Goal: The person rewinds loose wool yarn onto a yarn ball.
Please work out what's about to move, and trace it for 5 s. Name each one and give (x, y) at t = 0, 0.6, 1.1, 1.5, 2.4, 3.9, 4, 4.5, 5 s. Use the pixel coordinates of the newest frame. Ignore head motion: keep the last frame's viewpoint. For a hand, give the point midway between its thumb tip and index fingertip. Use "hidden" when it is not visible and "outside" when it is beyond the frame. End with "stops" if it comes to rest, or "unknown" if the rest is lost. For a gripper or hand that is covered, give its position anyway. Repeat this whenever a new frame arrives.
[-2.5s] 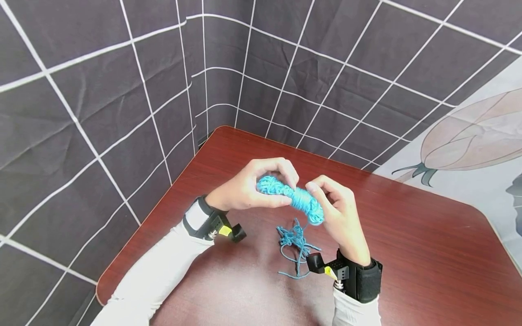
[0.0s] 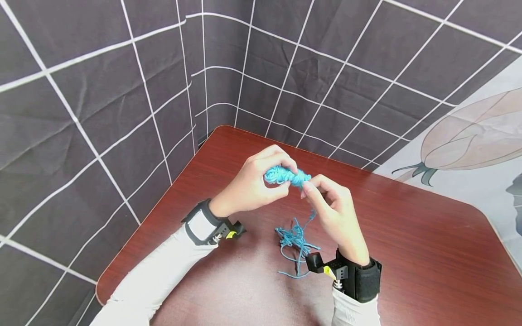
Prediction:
blue yarn skein: (289, 177) (300, 198) (294, 168) (285, 191) (299, 170) (297, 166) (293, 166) (290, 199) (299, 200)
left hand: (295, 179) (297, 194) (293, 170) (289, 190) (297, 172) (294, 168) (294, 169) (291, 194) (296, 197)

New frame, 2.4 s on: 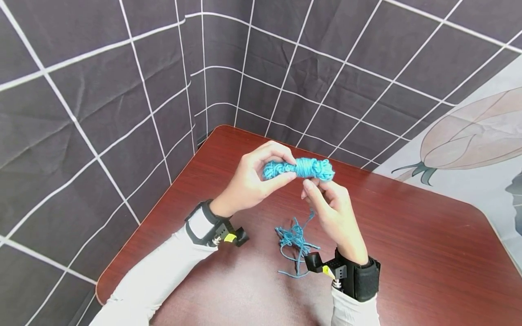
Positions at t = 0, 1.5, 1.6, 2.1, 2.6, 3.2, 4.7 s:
blue yarn skein: (299, 169) (297, 165) (293, 165) (290, 198) (299, 199) (300, 172) (297, 168)
loose tangled blue yarn: (294, 242) (294, 240) (294, 239) (294, 239) (292, 238) (295, 232) (303, 231)
left hand: (297, 171) (294, 168) (294, 168) (291, 193) (296, 196) (297, 173) (297, 171)

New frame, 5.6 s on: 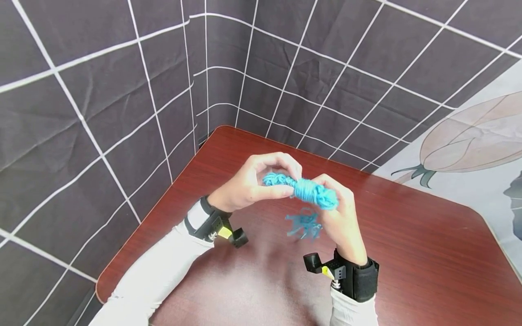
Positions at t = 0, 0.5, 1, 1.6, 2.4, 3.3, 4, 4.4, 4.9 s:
blue yarn skein: (302, 189) (298, 165) (291, 194) (303, 182) (290, 188) (301, 170) (292, 194) (305, 193) (300, 170)
loose tangled blue yarn: (305, 225) (301, 244) (300, 243) (299, 243) (298, 243) (298, 243) (297, 243) (299, 242) (297, 239)
left hand: (298, 188) (297, 169) (293, 191) (298, 181) (294, 187) (299, 173) (295, 191) (303, 189) (298, 173)

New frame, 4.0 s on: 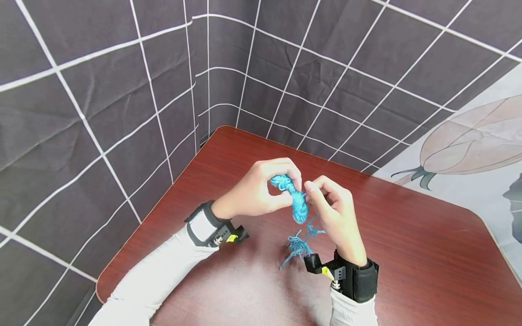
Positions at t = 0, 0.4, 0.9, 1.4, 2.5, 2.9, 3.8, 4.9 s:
blue yarn skein: (294, 195) (308, 194) (303, 171) (292, 185) (299, 172) (293, 191) (299, 169) (305, 181)
left hand: (297, 192) (305, 190) (300, 174) (298, 186) (304, 174) (299, 190) (300, 172) (300, 184)

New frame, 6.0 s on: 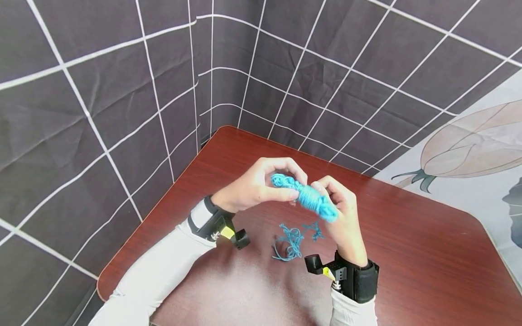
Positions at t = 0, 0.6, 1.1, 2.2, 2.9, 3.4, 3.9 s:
blue yarn skein: (306, 196) (302, 171) (298, 202) (298, 175) (304, 198) (305, 169) (300, 200)
loose tangled blue yarn: (294, 240) (295, 239) (301, 242) (307, 233) stops
left hand: (304, 190) (304, 174) (302, 197) (303, 176) (303, 192) (303, 171) (302, 195)

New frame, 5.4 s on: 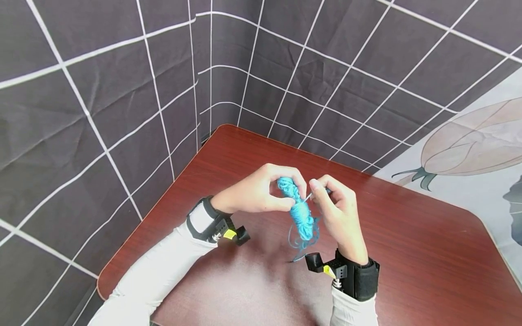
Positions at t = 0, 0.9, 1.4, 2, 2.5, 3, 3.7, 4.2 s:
blue yarn skein: (299, 207) (305, 170) (299, 207) (308, 187) (300, 166) (298, 196) (310, 191) (301, 160)
loose tangled blue yarn: (305, 239) (306, 234) (306, 238) (307, 232) (311, 226) (317, 226) (317, 227) (312, 226)
left hand: (302, 199) (304, 173) (303, 199) (302, 184) (301, 168) (301, 194) (302, 190) (296, 163)

